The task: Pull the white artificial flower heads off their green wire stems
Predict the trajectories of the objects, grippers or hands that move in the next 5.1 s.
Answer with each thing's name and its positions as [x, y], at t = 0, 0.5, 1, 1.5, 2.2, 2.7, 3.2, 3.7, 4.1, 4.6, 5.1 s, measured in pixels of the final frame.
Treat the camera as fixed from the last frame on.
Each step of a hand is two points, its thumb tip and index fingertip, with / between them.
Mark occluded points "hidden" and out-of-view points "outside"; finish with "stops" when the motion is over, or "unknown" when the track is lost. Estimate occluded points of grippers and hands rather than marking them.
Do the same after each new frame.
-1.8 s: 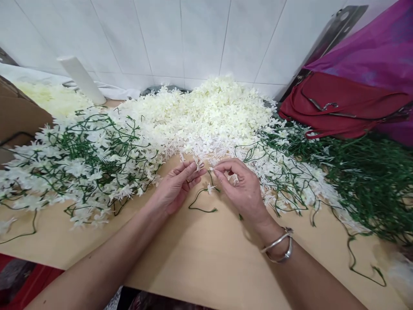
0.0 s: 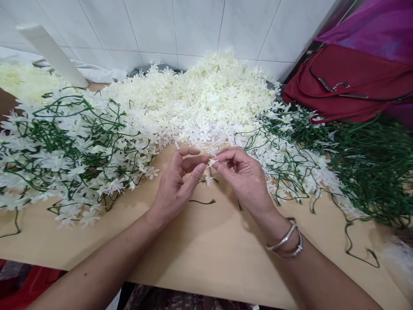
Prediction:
green wire stem with white flower: [201, 200] [212, 184] [216, 199] [200, 192] [198, 194] [197, 194] [197, 195] [199, 192] [198, 194] [195, 185] hidden
white flower head: [212, 163] [231, 151] [213, 164] [215, 162] [211, 176] [208, 174] [208, 175] [209, 172] [209, 174] [206, 161] hidden
left hand: [206, 167]/[201, 155] [214, 202]/[209, 204] [221, 211]/[216, 213] [207, 174]/[206, 174] [207, 176]/[204, 178] [207, 174]/[204, 180] [208, 175]/[204, 181] [207, 173]/[203, 177] [207, 174]/[204, 179] [204, 166]/[200, 169] [79, 111]/[21, 51]
right hand: [215, 162]/[216, 162] [231, 151]/[236, 153] [214, 164]/[215, 164] [216, 163]/[217, 163] [209, 175]/[213, 177] [208, 173]/[211, 175] [205, 175]/[208, 176] [210, 169]/[208, 164] [206, 172]/[210, 173] [210, 163]/[212, 164] [219, 164]/[219, 168]

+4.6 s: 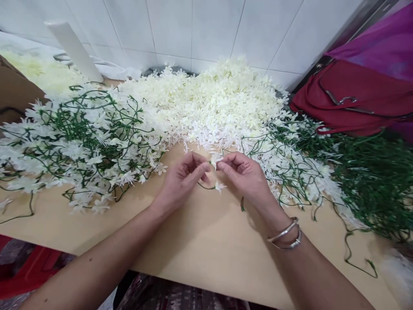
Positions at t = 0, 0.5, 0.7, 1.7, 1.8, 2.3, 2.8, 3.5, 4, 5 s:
green wire stem: hidden [222, 162] [224, 163] [196, 198] [197, 196] [199, 202] stops
white flower head: hidden hidden hidden hidden hidden [219, 171] [219, 171] [219, 171] [221, 167] [223, 155]
left hand: [214, 165]/[209, 169] [106, 104]/[66, 49] [200, 155]/[197, 151] [206, 177]/[208, 177] [206, 176]/[207, 176] [211, 179]/[211, 180] [206, 169]/[204, 168] [205, 170]/[210, 167] [219, 162]/[218, 165] [223, 155]/[221, 154]
right hand: [218, 163]/[220, 165] [226, 166]/[225, 170] [224, 162]/[222, 166] [228, 160]/[228, 161] [227, 160]/[225, 160] [227, 161]/[224, 158] [221, 165]/[221, 167] [240, 154]/[240, 156] [241, 153]/[241, 153] [229, 159]/[228, 163]

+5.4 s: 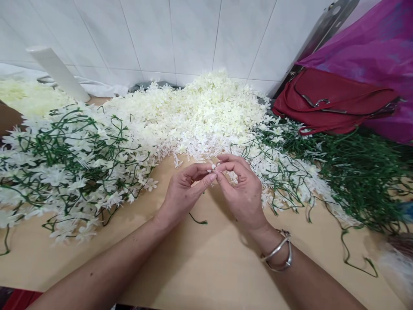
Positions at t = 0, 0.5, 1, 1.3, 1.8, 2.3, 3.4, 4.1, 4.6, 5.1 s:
green wire stem: [194, 217] [194, 217] [195, 215] [193, 209] [192, 205] [193, 204] [188, 202] [189, 201] [188, 203] [190, 197]
white flower head: [214, 170] [214, 167] [220, 165] [217, 166] [208, 175] [206, 177] [204, 176] [204, 174] [204, 177] [202, 178]
left hand: [219, 175]/[216, 171] [212, 172]/[212, 164] [197, 190]/[198, 191] [201, 183]/[200, 184] [203, 180]/[200, 181] [204, 180]/[200, 182] [202, 178]/[200, 182] [203, 179]/[203, 177] [202, 180]/[202, 182] [201, 180]/[202, 182]
right hand: [218, 171]/[217, 173] [220, 168]/[221, 172] [224, 165]/[229, 164] [217, 168]/[219, 168] [207, 176]/[209, 177] [204, 176]/[206, 177] [204, 175]/[207, 177] [203, 174]/[206, 176] [203, 178]/[206, 178] [200, 177]/[206, 179]

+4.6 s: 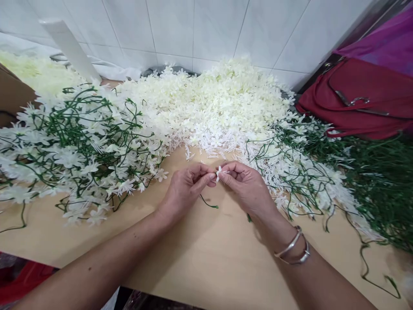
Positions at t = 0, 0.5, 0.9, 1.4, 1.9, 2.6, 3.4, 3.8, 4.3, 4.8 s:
green wire stem: [205, 200] [207, 192] [206, 202] [208, 199] [207, 203] [206, 212] stops
white flower head: [219, 173] [216, 173] [220, 172] [218, 173] [218, 171] [220, 193] stops
white flower head: hidden hidden hidden hidden hidden [207, 148] [217, 142] [230, 162] [235, 163] [234, 159]
left hand: [216, 175]/[214, 177] [214, 175]/[214, 177] [215, 173]/[215, 174] [215, 176]/[214, 179] [215, 173]/[211, 175] [207, 150]/[209, 147] [217, 143]/[218, 143] [240, 161]/[227, 161] [228, 166]/[232, 163] [229, 159]/[223, 148]
right hand: [217, 173]/[220, 174] [214, 173]/[220, 175] [220, 173]/[219, 166] [218, 173]/[220, 175] [219, 169]/[222, 166] [235, 170]/[232, 177] [236, 165]/[230, 165] [236, 166]/[235, 169] [235, 166]/[245, 157] [239, 162]/[240, 163]

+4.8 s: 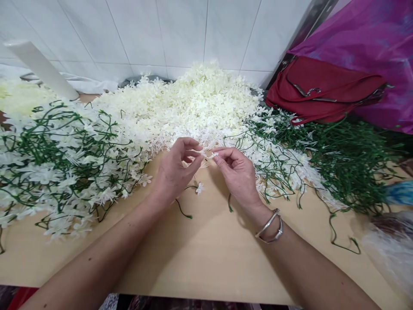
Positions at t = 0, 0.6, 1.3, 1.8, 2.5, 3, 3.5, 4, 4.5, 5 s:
green wire stem: [181, 208] [191, 192] [185, 202] [183, 212] [184, 208] [184, 213] [183, 208] hidden hidden hidden
white flower head: [200, 188] [212, 197] [207, 201] [205, 217] [210, 206] [207, 218] [209, 209] hidden hidden hidden
white flower head: [208, 155] [216, 158] [196, 184] [193, 186] [191, 183] [193, 185] [192, 181] hidden hidden hidden
left hand: [203, 156]/[198, 146] [194, 217]/[192, 223] [187, 185]/[188, 186] [190, 188]/[190, 191] [188, 187]/[188, 186] [190, 189]/[189, 190] [191, 187]/[189, 189] [117, 142]/[84, 101] [173, 145]/[177, 146] [195, 181]/[196, 183]
right hand: [214, 157]/[215, 158] [214, 153]/[221, 156] [194, 181]/[196, 184] [190, 185]/[195, 188] [188, 181]/[189, 177] [187, 186]/[194, 187] [187, 183]/[191, 179] [199, 169]/[197, 167] [197, 171]/[196, 169] [236, 196]/[238, 203]

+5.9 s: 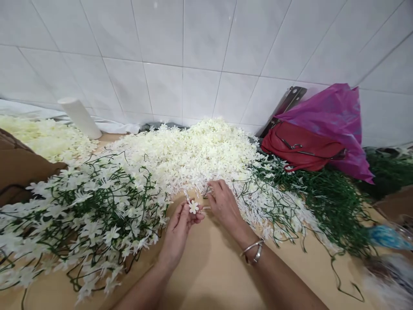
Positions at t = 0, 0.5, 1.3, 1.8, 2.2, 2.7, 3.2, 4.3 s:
white flower head: [194, 207] [201, 213] [208, 216] [209, 226] [215, 222] stops
small white plastic stamen: hidden hidden hidden [227, 201] [225, 202] [225, 204] [218, 214] hidden
left hand: [188, 202]/[194, 201] [201, 208]/[201, 204] [211, 215]/[204, 214] [209, 215]/[207, 230] [208, 216]/[206, 211] [208, 212]/[205, 207] [212, 222]/[217, 220] [205, 214]/[203, 214]
right hand: [210, 191]/[206, 185] [221, 206]/[219, 209] [226, 207]/[223, 209] [232, 203]/[229, 204] [232, 203]/[229, 206] [228, 209]/[223, 202] [223, 214]/[220, 214] [224, 220]/[223, 219]

